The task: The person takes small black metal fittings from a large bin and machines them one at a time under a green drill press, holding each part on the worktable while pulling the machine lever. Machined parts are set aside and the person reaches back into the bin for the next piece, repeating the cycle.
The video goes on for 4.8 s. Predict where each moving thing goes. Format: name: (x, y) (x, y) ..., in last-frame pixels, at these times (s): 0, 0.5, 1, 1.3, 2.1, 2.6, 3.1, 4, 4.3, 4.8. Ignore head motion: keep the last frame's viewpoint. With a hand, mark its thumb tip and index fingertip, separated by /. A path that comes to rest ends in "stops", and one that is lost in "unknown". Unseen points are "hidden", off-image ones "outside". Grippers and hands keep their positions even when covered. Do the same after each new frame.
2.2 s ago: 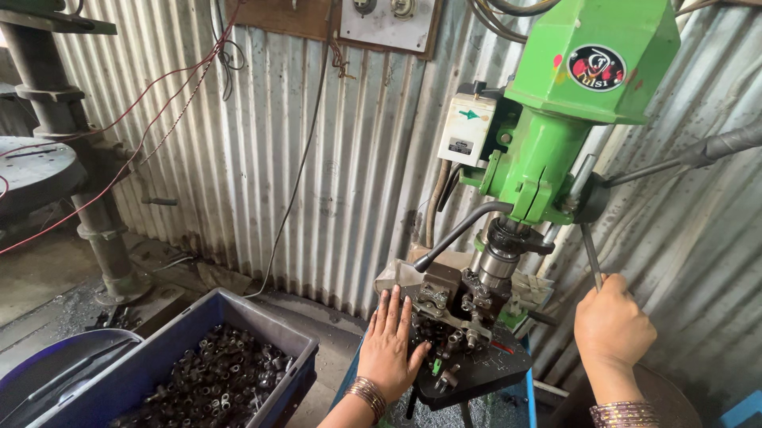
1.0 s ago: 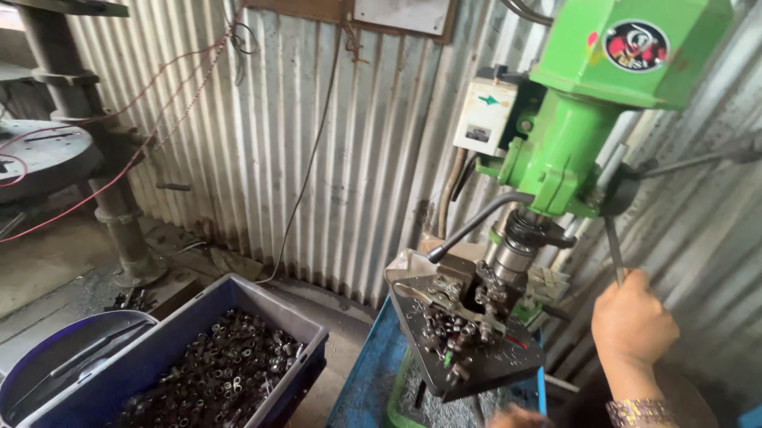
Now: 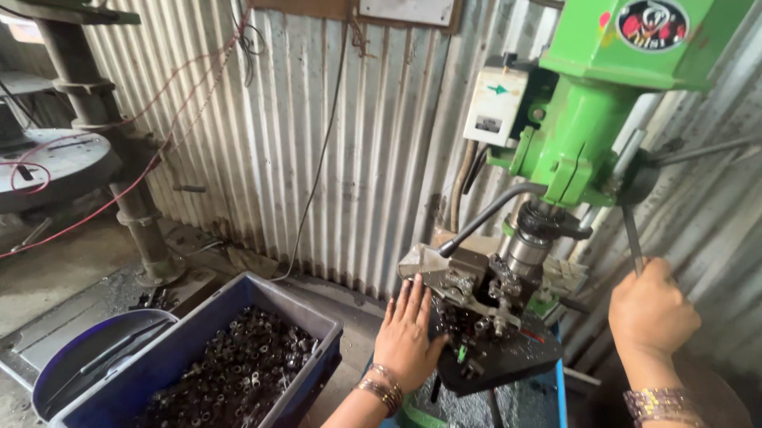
metal fixture clamp lever: (462, 300) (461, 298) (458, 298) (460, 299) (440, 304) stops
small black metal fitting: hidden hidden hidden hidden (505, 293) (541, 343) hidden hidden hidden hidden
small black metal fitting: hidden hidden hidden hidden hidden hidden hidden (533, 343) (494, 306) (510, 302)
left hand: (446, 339)/(424, 288) (444, 340)/(425, 290) (444, 338)/(425, 290) (445, 316)/(423, 278) (480, 285)/(500, 287) (516, 316)/(539, 326) (562, 420)/(568, 393) (526, 345)/(532, 344) (498, 303)/(502, 302) (512, 308)/(513, 306)
right hand: (641, 273)/(645, 286) (640, 274)/(644, 283) (627, 257)/(634, 264) (631, 265)/(637, 277) (651, 280)/(658, 287) stops

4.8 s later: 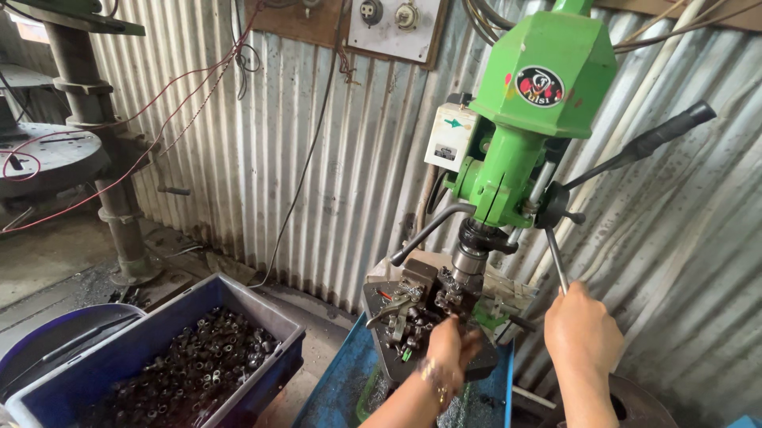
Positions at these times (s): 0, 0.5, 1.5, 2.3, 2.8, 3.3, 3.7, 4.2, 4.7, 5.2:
metal fixture clamp lever: (391, 309) (408, 314) (415, 311) stops
left hand: (454, 316)/(457, 315) (403, 304)/(390, 271) (397, 316)/(392, 277) (398, 323)/(385, 278) stops

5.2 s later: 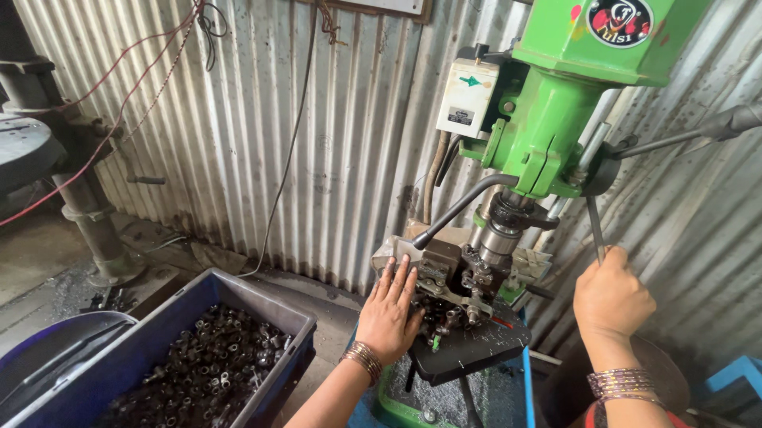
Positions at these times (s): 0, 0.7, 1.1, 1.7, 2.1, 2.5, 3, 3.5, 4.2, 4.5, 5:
metal fixture clamp lever: (445, 295) (447, 297) (447, 295) (442, 291) (417, 291) (416, 297) stops
left hand: (421, 311)/(411, 266) (422, 311)/(411, 266) (422, 311)/(411, 267) (419, 310)/(411, 269) (426, 303)/(418, 298) (462, 278)/(458, 280) (546, 338)/(570, 345) (493, 371)/(487, 323) (470, 362)/(471, 327) (478, 358)/(471, 313) (466, 365)/(459, 330)
right hand: (600, 257)/(608, 264) (598, 255)/(607, 262) (590, 253)/(602, 254) (601, 260)/(608, 265) (622, 270)/(624, 265) (626, 272)/(625, 267) (624, 276)/(625, 270) (625, 276)/(623, 269) (624, 275)/(624, 271) stops

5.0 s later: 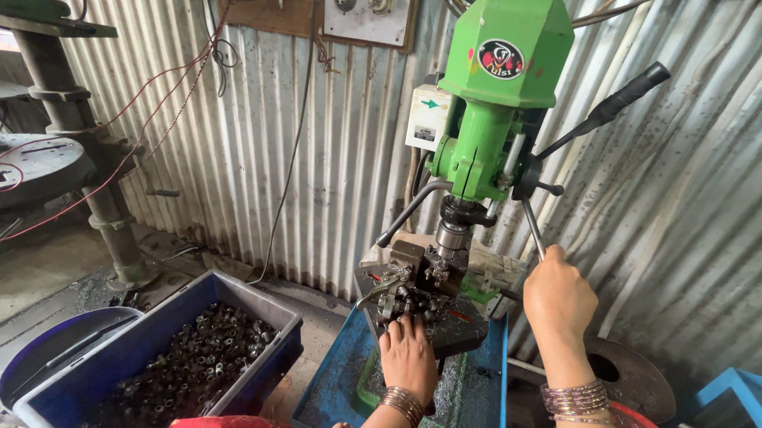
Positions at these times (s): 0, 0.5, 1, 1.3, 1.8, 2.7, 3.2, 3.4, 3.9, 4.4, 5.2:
metal fixture clamp lever: (380, 289) (380, 289) (380, 289) (380, 289) (400, 289) (404, 287) stops
small black metal fitting: (407, 315) (448, 306) (431, 284) (438, 282) hidden hidden hidden hidden hidden hidden hidden
left hand: (421, 350)/(416, 320) (445, 313)/(449, 301) (436, 287)/(430, 279) (438, 281)/(440, 279) (390, 271)/(368, 247) (390, 289)/(368, 249) (384, 316)/(366, 268) stops

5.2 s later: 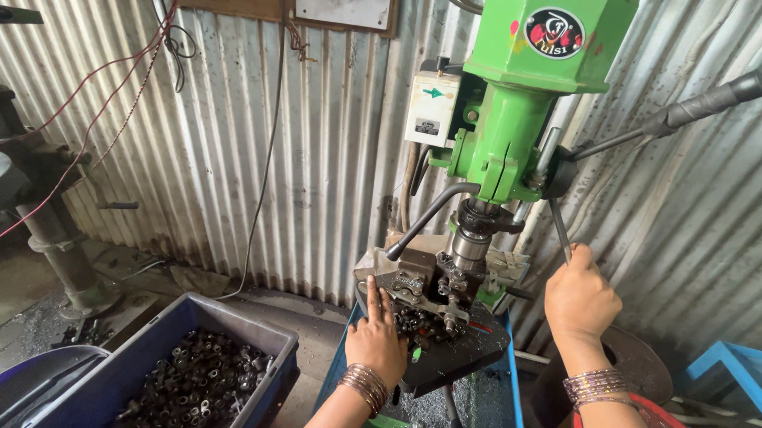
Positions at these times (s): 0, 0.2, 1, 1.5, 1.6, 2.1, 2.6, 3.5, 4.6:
metal fixture clamp lever: (423, 304) (423, 304) (424, 302) (425, 305) (426, 304) (426, 303) (425, 302) (393, 306) (393, 306)
left hand: (404, 343)/(377, 288) (404, 342)/(377, 287) (406, 342)/(377, 287) (406, 342)/(379, 287) (407, 341)/(379, 287) (408, 342)/(378, 288) (399, 330)/(380, 283) (441, 280)/(439, 280) (484, 338)/(480, 327)
right hand: (572, 257)/(577, 252) (571, 256)/(576, 251) (571, 254)/(575, 253) (570, 257)/(576, 251) (570, 256)/(576, 251) (565, 254)/(573, 255) (564, 256)/(573, 257) (588, 268)/(589, 269) (586, 264)/(589, 266)

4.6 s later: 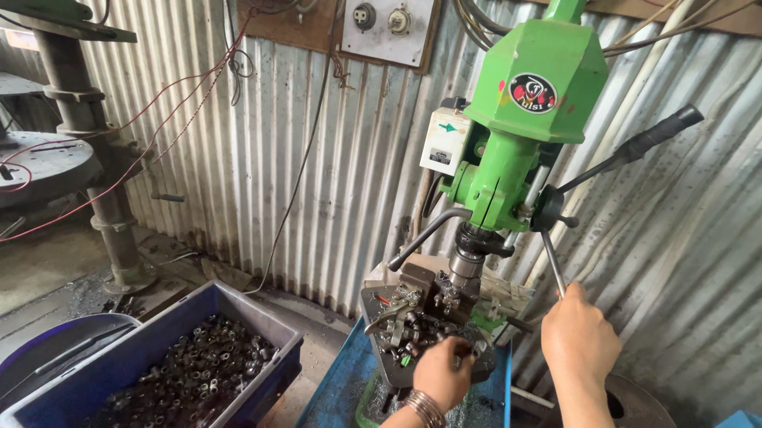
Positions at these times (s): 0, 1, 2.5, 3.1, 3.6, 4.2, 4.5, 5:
metal fixture clamp lever: (387, 315) (387, 315) (415, 315) stops
small black metal fitting: (466, 350) (441, 323) hidden hidden hidden hidden hidden hidden
left hand: (467, 356)/(466, 346) (452, 317)/(443, 314) (405, 293)/(392, 262) (401, 305)/(385, 267) stops

